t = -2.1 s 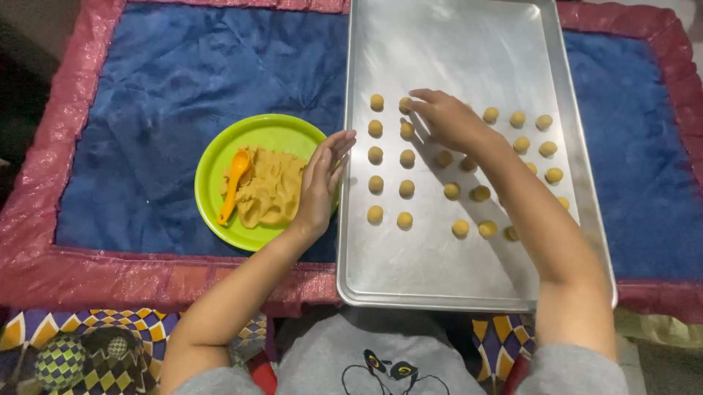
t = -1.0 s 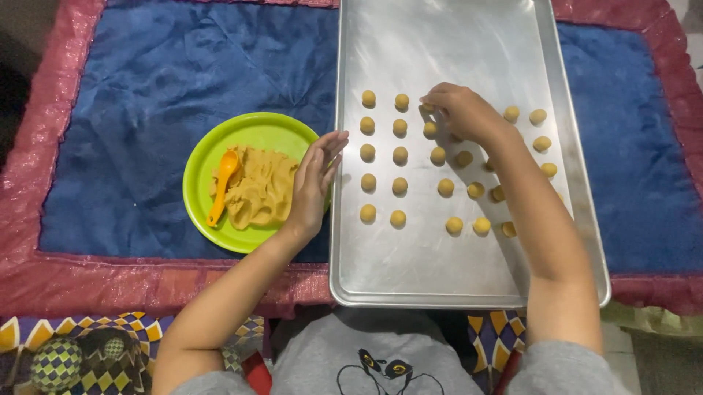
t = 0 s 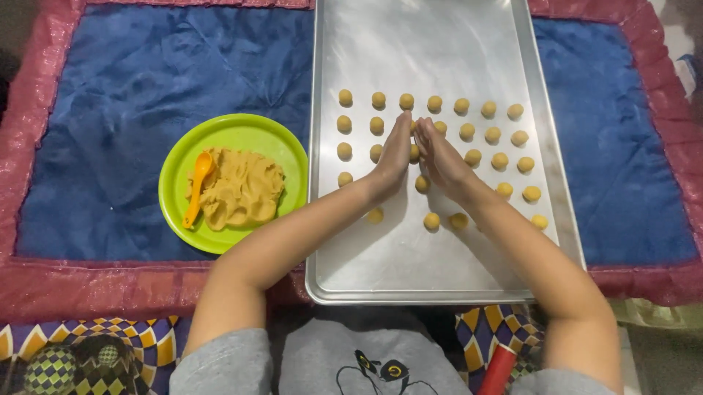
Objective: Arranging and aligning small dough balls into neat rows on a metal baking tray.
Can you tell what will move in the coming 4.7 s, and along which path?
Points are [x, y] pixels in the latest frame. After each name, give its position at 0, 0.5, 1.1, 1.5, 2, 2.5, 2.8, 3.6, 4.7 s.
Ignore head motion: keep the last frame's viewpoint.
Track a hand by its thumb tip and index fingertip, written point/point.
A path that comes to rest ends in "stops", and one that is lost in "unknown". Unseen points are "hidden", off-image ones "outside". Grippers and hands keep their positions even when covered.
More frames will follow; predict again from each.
small dough ball: [422, 183] [422, 183] [422, 183] [422, 183] [408, 177] stops
small dough ball: [432, 222] [432, 222] [432, 222] [432, 222] [410, 218] [408, 219] [409, 217] [409, 207] [409, 207]
left hand: [408, 103]/[405, 111] [403, 104]/[405, 111] [360, 107]/[379, 101] [404, 171]/[403, 172] [399, 175]/[398, 173] [362, 156]/[374, 149] [307, 137]/[335, 116] [300, 142]/[332, 127] [404, 70]/[403, 79]
right hand: [428, 112]/[418, 117] [427, 113]/[420, 120] [479, 117]/[457, 113] [444, 183]/[436, 167] [427, 193]/[420, 171] [425, 209]/[430, 163] [405, 231]/[406, 205] [424, 180]/[412, 165] [482, 95]/[463, 94]

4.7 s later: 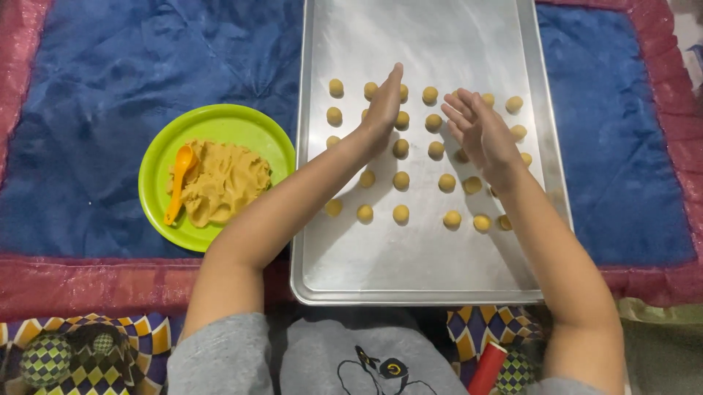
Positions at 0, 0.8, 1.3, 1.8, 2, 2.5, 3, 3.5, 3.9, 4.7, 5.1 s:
small dough ball: [447, 182] [447, 182] [447, 182] [447, 182] [447, 182] [439, 182] [435, 180] [435, 180] [429, 179] stops
small dough ball: [451, 219] [451, 219] [451, 219] [451, 219] [451, 219] [451, 219] [451, 219] [451, 219] [451, 219] [438, 212] [425, 208]
left hand: [396, 68]/[396, 76] [417, 76]/[420, 74] [441, 71]/[428, 81] [433, 88]/[424, 95] [427, 105]/[423, 112] [432, 102]/[432, 108] [430, 136]/[419, 140] [401, 123]/[406, 122] [340, 118]/[358, 107] [299, 130]/[328, 114] [301, 132]/[334, 117]
right hand: [477, 96]/[457, 93] [500, 76]/[476, 73] [459, 75]/[446, 86] [475, 90]/[457, 97] [462, 110]/[447, 114] [459, 114]/[444, 120] [462, 137]/[450, 138] [445, 142]/[479, 108] [430, 191]/[430, 173] [449, 223]/[442, 205] [434, 219]/[426, 206]

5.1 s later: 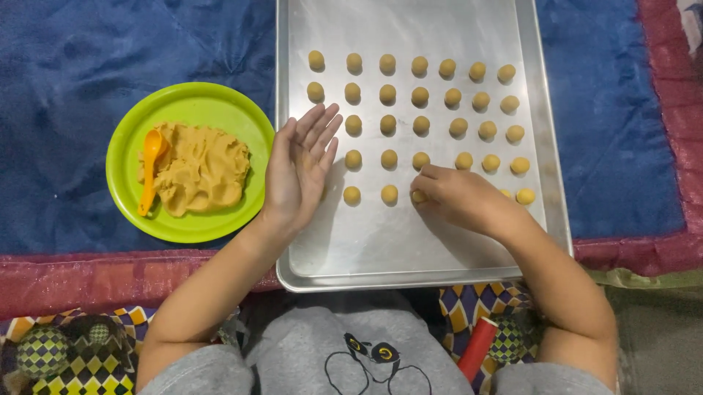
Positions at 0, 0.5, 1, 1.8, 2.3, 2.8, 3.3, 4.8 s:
left hand: [285, 118]/[321, 101] [265, 97]/[293, 69] [432, 67]/[435, 70] [468, 50]/[449, 60] [466, 48]/[452, 59] [421, 54]/[420, 60] [443, 96]/[435, 111] [345, 152]/[379, 152]
right hand: [427, 206]/[419, 193] [501, 133]/[500, 106] [523, 50]/[499, 47] [482, 81]/[468, 84] [473, 82]/[461, 83] [520, 103]/[491, 99] [483, 141]/[467, 129] [452, 104]/[452, 90]

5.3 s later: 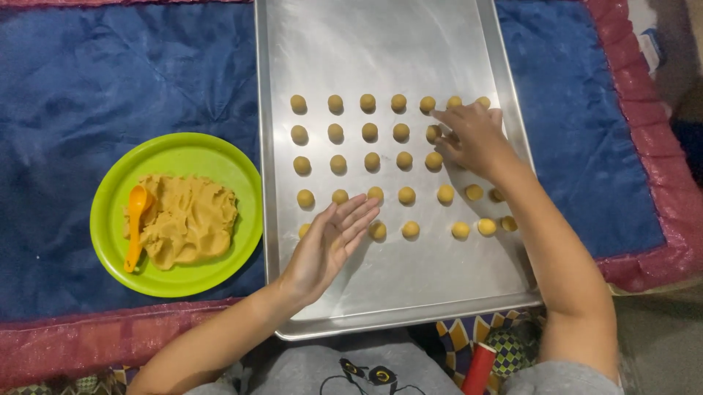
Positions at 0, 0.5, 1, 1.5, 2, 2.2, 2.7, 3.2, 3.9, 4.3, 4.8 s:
green plate with dough and orange spoon: [177, 215] [177, 215] [177, 215] [177, 215] [177, 215] [177, 215] [177, 215] [177, 215] [177, 215] [198, 210] [159, 219]
small dough ball: [460, 230] [460, 230] [460, 230] [460, 230] [460, 230] [459, 224] [448, 223] [452, 233] stops
left hand: [330, 202]/[364, 195] [329, 201]/[363, 194] [329, 199]/[364, 194] [330, 199]/[366, 194] [329, 199]/[367, 194] [329, 196]/[365, 192] [331, 197]/[367, 192] [380, 174]/[401, 161] [232, 152]/[229, 129] [95, 204]/[97, 201] [63, 223]/[61, 219]
right hand: [441, 142]/[434, 121] [444, 166]/[433, 156] [455, 178]/[444, 163] [448, 204]/[439, 191] [465, 238]/[458, 214] [464, 234]/[460, 221] [450, 232]/[451, 221] [509, 96]/[506, 77] [532, 155]/[525, 148] [528, 151]/[529, 142] [529, 152]/[534, 143]

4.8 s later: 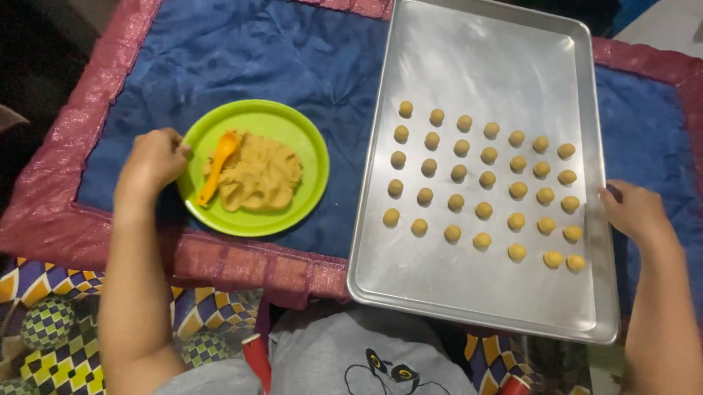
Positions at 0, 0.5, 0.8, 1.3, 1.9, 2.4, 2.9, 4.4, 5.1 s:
metal baking tray: [488, 157] [488, 157] [480, 151] [431, 143] [462, 135] stops
green plate with dough and orange spoon: [254, 168] [173, 143] stops
small dough ball: [517, 163] [517, 163] [517, 163] [517, 163] [517, 163] [517, 163] [517, 163] hidden [473, 146]
small dough ball: [517, 190] [517, 190] [517, 190] [517, 190] [517, 190] [517, 190] [517, 190] [466, 177] [466, 172]
left hand: [181, 151]/[178, 148] [271, 103]/[270, 97] [377, 125]/[368, 125] [312, 105]/[305, 111] [488, 115]/[478, 101] [445, 97]/[441, 106] [435, 91]/[428, 91] [481, 133]/[465, 138] [473, 127]/[471, 140]
right hand: [607, 194]/[613, 187] [613, 187]/[614, 182] [604, 187]/[603, 184] [544, 180]/[536, 181] [536, 115]/[518, 113] [527, 121]/[503, 117] [510, 125]/[489, 124] [489, 144]/[475, 145] [483, 136]/[463, 137]

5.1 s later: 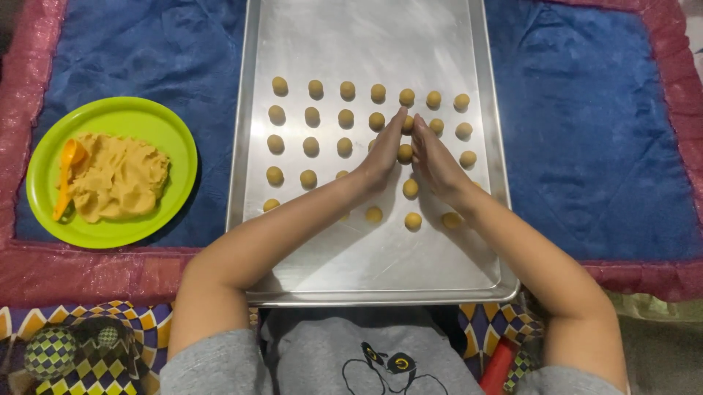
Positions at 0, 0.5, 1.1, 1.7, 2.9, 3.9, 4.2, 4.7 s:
small dough ball: [411, 189] [411, 189] [405, 179] hidden hidden [397, 177] stops
small dough ball: [413, 221] [413, 221] [406, 211] [400, 210] stops
small dough ball: [433, 153] [433, 153] [433, 153] [433, 153] [431, 144] [424, 140] [427, 145] [433, 147]
left hand: [407, 102]/[415, 114] [386, 137]/[393, 139] [397, 177]/[395, 173] [411, 139]/[408, 136] [431, 98]/[441, 108] [330, 118]/[362, 117] [318, 127]/[355, 122] [320, 127]/[360, 124]
right hand: [419, 111]/[408, 112] [474, 147]/[449, 138] [425, 195]/[416, 172] [494, 123]/[476, 108] [441, 105]/[433, 107] [430, 176]/[428, 157] [440, 168]/[422, 143] [448, 195]/[432, 178]

